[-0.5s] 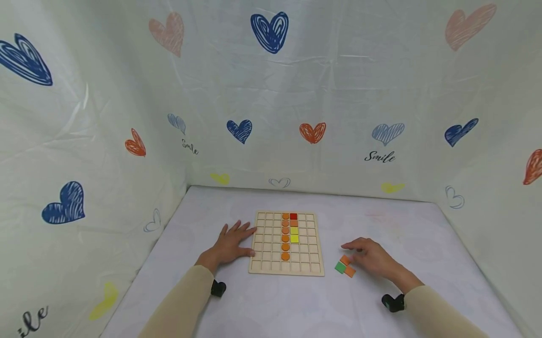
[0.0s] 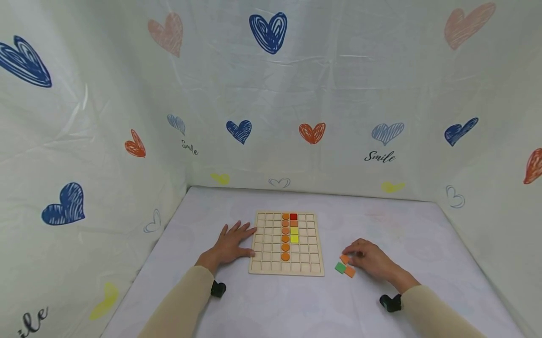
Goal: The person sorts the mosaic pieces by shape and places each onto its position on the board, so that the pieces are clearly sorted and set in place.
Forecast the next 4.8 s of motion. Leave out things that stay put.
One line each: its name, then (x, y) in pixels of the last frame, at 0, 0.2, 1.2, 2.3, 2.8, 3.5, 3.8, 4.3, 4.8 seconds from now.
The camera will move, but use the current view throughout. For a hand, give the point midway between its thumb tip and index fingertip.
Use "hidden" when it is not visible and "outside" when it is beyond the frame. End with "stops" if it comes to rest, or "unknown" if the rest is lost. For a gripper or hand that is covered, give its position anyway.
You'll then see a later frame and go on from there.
orange square tile: (345, 258) (349, 250) (353, 242) (345, 235) (338, 232) (327, 231) (322, 232) (308, 234) (300, 243)
right hand: (345, 260) (350, 254) (354, 246) (347, 237) (339, 235) (328, 233) (322, 233) (308, 237) (298, 245)

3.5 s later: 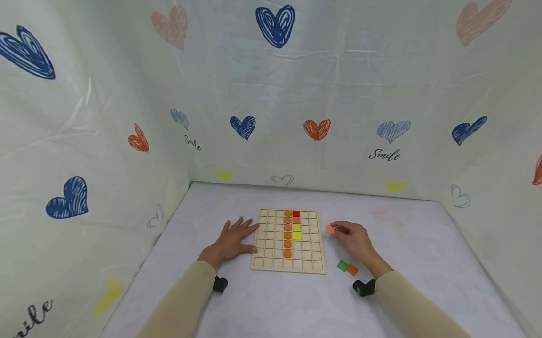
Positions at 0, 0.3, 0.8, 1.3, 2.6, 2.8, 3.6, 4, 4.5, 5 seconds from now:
orange square tile: (330, 229) (325, 230) (311, 232) (302, 240) (297, 244) stops
right hand: (331, 231) (325, 231) (310, 234) (300, 242) (296, 248) (296, 247) (326, 240) (342, 252) (348, 268) (355, 268)

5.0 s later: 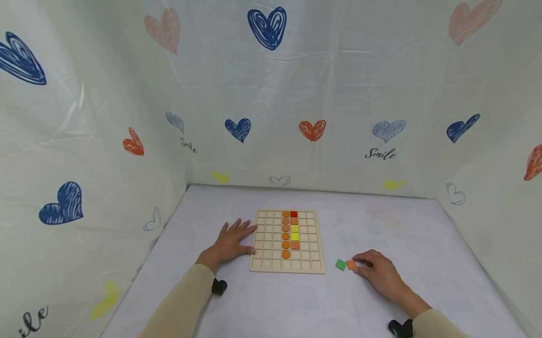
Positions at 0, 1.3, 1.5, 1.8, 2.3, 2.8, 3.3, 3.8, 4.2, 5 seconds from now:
orange square tile: (351, 265) (352, 245) (350, 244) (346, 242) (337, 241) (327, 241) (317, 242) (306, 247) (300, 250) (296, 253)
right hand: (353, 268) (355, 248) (353, 247) (349, 245) (338, 243) (328, 244) (318, 244) (306, 251) (300, 254) (295, 258)

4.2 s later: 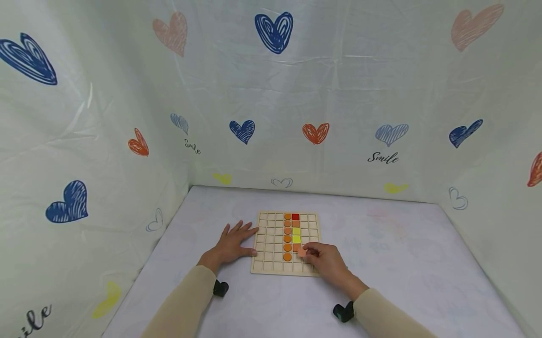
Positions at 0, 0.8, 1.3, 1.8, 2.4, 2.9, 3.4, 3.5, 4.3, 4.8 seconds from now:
green square tile: (343, 268) (343, 268) (343, 268) (343, 268) (343, 268) (343, 268) (344, 260) (345, 258) (349, 251) (347, 249)
right hand: (302, 257) (297, 261) (296, 261) (302, 254) (323, 249) (340, 262) (345, 265) (346, 263) (351, 256) (350, 253)

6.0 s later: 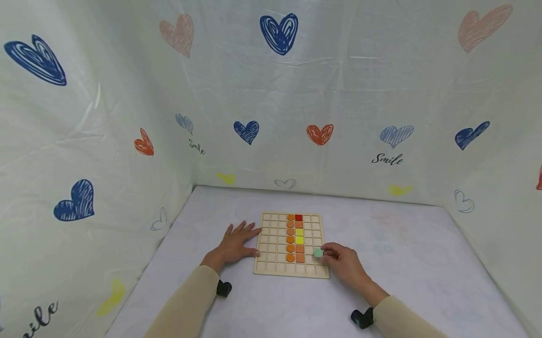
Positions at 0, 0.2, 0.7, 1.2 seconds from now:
green square tile: (318, 253) (312, 258) (304, 268) hidden
right hand: (320, 257) (314, 262) (304, 272) unknown

